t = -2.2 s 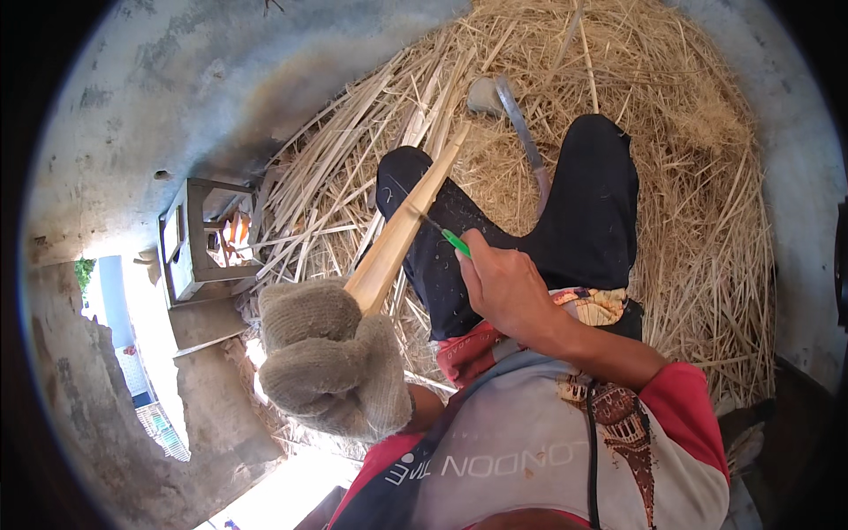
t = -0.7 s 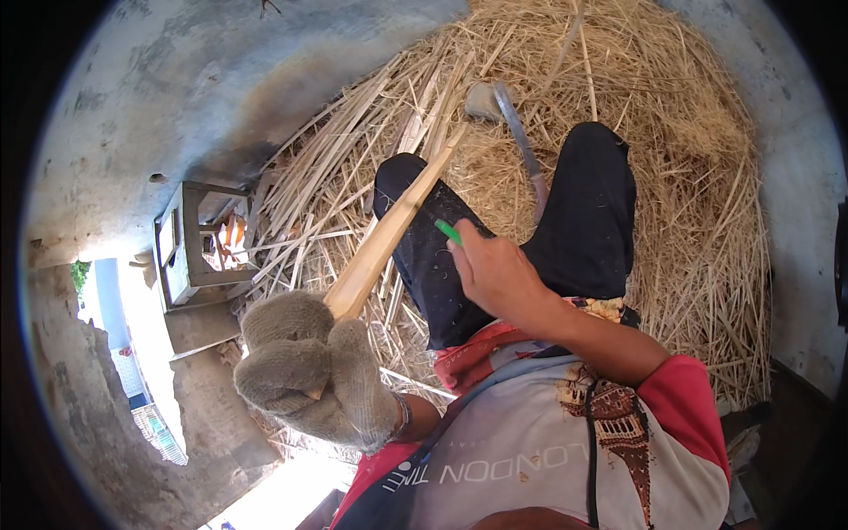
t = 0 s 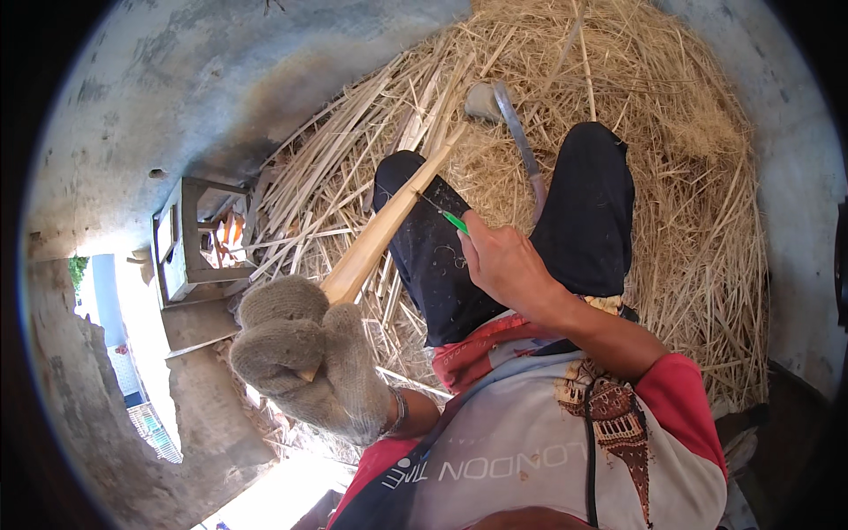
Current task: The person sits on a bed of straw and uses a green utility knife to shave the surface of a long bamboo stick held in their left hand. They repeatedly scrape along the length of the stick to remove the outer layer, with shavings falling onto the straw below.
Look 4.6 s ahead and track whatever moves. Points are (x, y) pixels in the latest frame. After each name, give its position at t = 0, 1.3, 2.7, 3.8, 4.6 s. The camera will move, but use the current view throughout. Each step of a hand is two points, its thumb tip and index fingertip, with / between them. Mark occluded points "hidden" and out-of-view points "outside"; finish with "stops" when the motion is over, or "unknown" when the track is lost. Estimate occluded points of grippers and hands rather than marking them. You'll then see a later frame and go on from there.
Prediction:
long bamboo stick: (379, 233) (375, 231) (366, 212) stops
green utility knife: (450, 217) (453, 210) (442, 193) (434, 191) (435, 199)
left hand: (366, 309)/(272, 306) (344, 308)/(256, 318) (289, 287)/(277, 320) (284, 272)/(271, 298) (311, 275)/(294, 313)
right hand: (461, 241)/(472, 237) (460, 234)/(471, 229) (452, 206)/(462, 205) (449, 208)/(460, 207) (454, 218)/(462, 214)

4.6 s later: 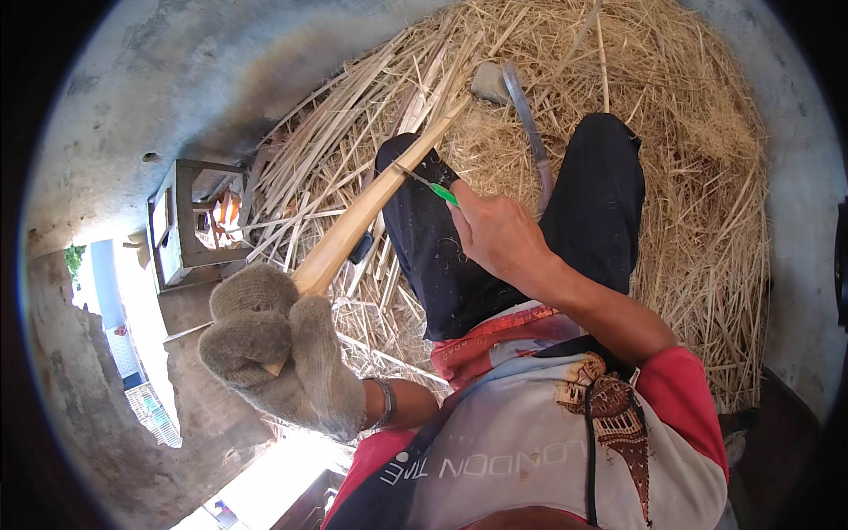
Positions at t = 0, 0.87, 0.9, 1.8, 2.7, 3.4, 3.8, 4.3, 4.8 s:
long bamboo stick: (358, 219) (360, 209) (357, 205) (353, 205) (349, 197) (342, 186) (314, 227) (306, 328) (352, 331)
green utility knife: (439, 189) (455, 168) (461, 158) (457, 152) (455, 146) (467, 120) (482, 192) (572, 241) (384, 328)
left hand: (302, 292)/(285, 335) (285, 280)/(265, 313) (283, 283)/(263, 315) (266, 274)/(249, 309) (261, 274)/(243, 299) (260, 249)/(220, 263) (244, 314)/(233, 278) (209, 383)/(215, 353) (260, 387)/(252, 344)
right hand: (458, 211)/(466, 207) (467, 178)/(475, 176) (470, 176)/(476, 173) (458, 168)/(467, 169) (464, 157)/(473, 156) (466, 133)/(474, 136) (478, 213)/(477, 216) (560, 263)/(554, 266) (405, 363)/(410, 344)

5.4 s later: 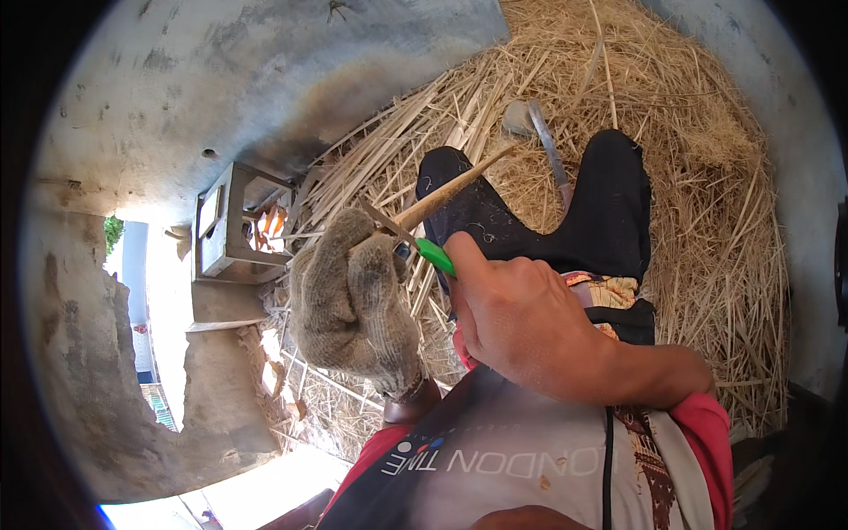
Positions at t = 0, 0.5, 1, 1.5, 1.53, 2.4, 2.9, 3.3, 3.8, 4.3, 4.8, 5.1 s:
long bamboo stick: (437, 199) (436, 188) (441, 182) (445, 170) (445, 169) (433, 177) (427, 181) (416, 182) (420, 182) (409, 178) (397, 177) (414, 179)
green utility knife: (427, 249) (474, 216) (498, 214) (420, 236) (427, 231) (437, 221) (432, 229) (450, 201) (454, 204) (471, 183) (437, 186) (465, 182)
left hand: (370, 249)/(357, 226) (359, 245)/(355, 222) (365, 243)/(357, 218) (366, 237)/(357, 212) (366, 236)/(356, 211) (336, 229)/(336, 214) (330, 234)/(336, 215) (323, 231)/(328, 216) (336, 234)/(333, 217) (311, 227)/(315, 214) (291, 222)/(294, 213) (316, 233)/(318, 219)
right hand: (467, 295)/(474, 278) (482, 255)/(496, 250) (507, 252)/(514, 246) (441, 258)/(456, 253) (442, 256)/(457, 251) (450, 242)/(468, 237) (449, 238)/(464, 238) (453, 225)/(468, 224) (461, 219)/(474, 220) (472, 201)/(484, 202) (443, 201)/(455, 201) (465, 197)/(477, 199)

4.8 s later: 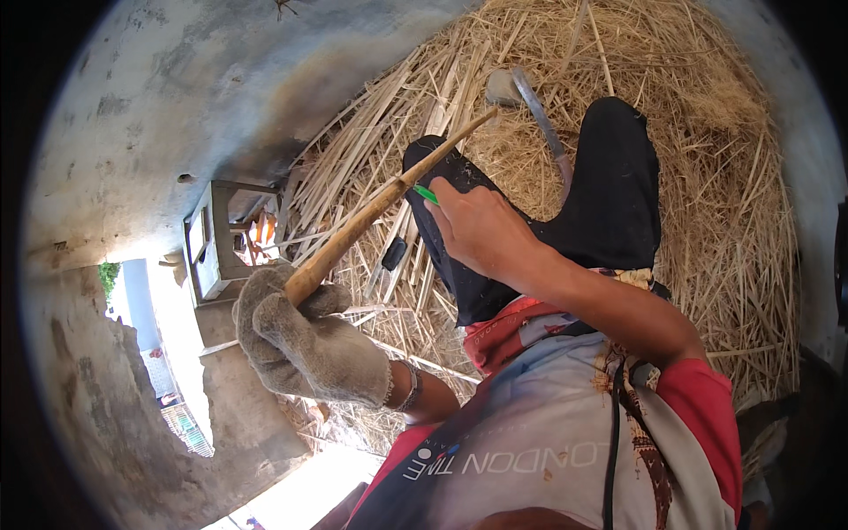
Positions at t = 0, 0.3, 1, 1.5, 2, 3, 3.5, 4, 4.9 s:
long bamboo stick: (371, 211) (390, 218) (366, 201) (369, 187) (366, 188) (375, 175) (385, 174) (392, 170) (401, 160)
green utility knife: (423, 192) (454, 181) (425, 185) (437, 161) (503, 158) (432, 162) (533, 141) (468, 151) (500, 134)
left hand: (259, 299)/(263, 278) (288, 319)/(288, 287) (252, 295)/(254, 274) (233, 288)/(240, 268) (243, 278)/(244, 260) (240, 256)/(248, 236) (247, 262)/(254, 239) (257, 284)/(267, 247) (256, 267)/(273, 233)
right hand: (431, 209)/(445, 206) (456, 199)/(470, 197) (444, 190)/(455, 188) (445, 169)/(454, 165) (503, 167)/(511, 168) (450, 162)/(464, 163) (532, 147)/(540, 149) (467, 162)/(479, 162) (497, 147)/(506, 145)

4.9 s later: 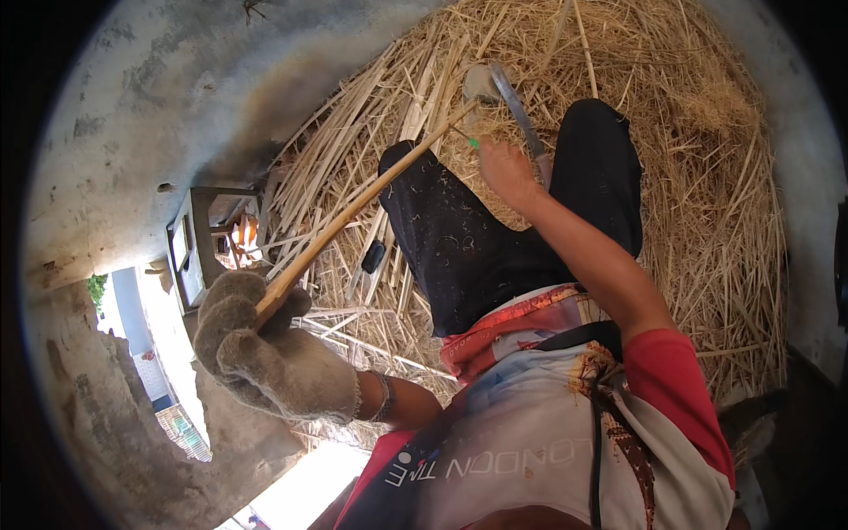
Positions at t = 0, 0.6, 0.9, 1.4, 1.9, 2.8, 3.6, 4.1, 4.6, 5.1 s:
long bamboo stick: (350, 213) (365, 220) (364, 224) (356, 223) (345, 222) (338, 222) (334, 234) (340, 225) (328, 228) (342, 220)
green utility knife: (472, 142) (443, 173) (437, 173) (448, 154) (468, 146) (448, 161) (404, 172) (439, 147) (455, 137) (445, 132)
left hand: (224, 344)/(237, 297) (238, 340)/(265, 321) (249, 318)/(274, 312) (227, 313)/(258, 294) (196, 300)/(236, 287) (205, 314)/(250, 292) (213, 315)/(243, 291) (205, 321)/(241, 293) (203, 308)/(236, 288) (205, 319)/(243, 291)
right hand: (468, 156)/(479, 153) (443, 189)/(458, 188) (444, 186)/(456, 185) (455, 169)/(463, 168) (471, 154)/(478, 154) (447, 174)/(456, 174) (416, 182)/(428, 177) (436, 155)/(446, 152) (463, 145)/(470, 142) (449, 141)/(454, 133)

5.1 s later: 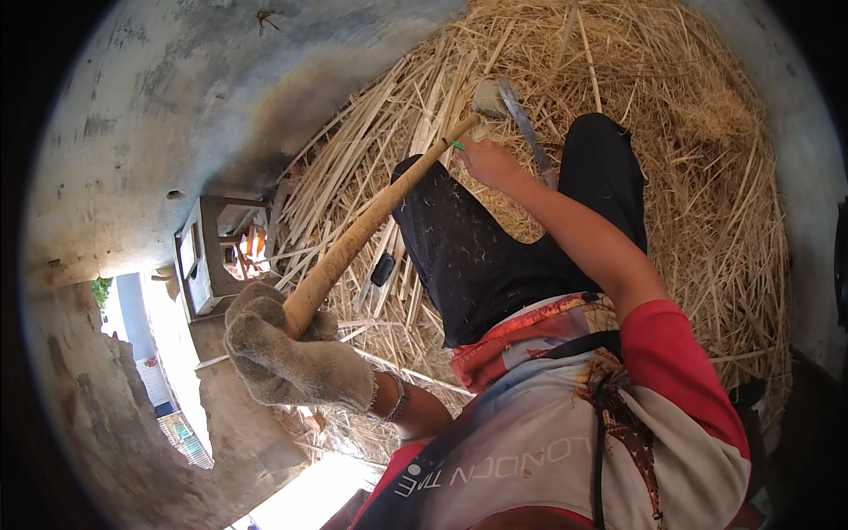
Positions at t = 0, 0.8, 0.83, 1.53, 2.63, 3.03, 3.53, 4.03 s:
long bamboo stick: (364, 225) (366, 227) (366, 226) (351, 233) (362, 227) (347, 244) (361, 252) (366, 260)
green utility knife: (457, 144) (449, 147) (449, 145) (466, 142) (463, 142) (492, 92) (433, 200) (416, 221)
left hand: (225, 317)/(263, 291) (236, 319)/(265, 300) (237, 321)/(266, 301) (234, 317)/(266, 296) (239, 331)/(279, 308) (242, 322)/(280, 307) (274, 322)/(306, 308) (281, 334)/(308, 313)
right hand: (461, 153)/(466, 145) (455, 152)/(460, 148) (454, 151)/(460, 148) (469, 151)/(478, 149) (475, 149)/(477, 143) (506, 99)/(508, 93) (438, 214)/(451, 211) (427, 226)/(439, 221)

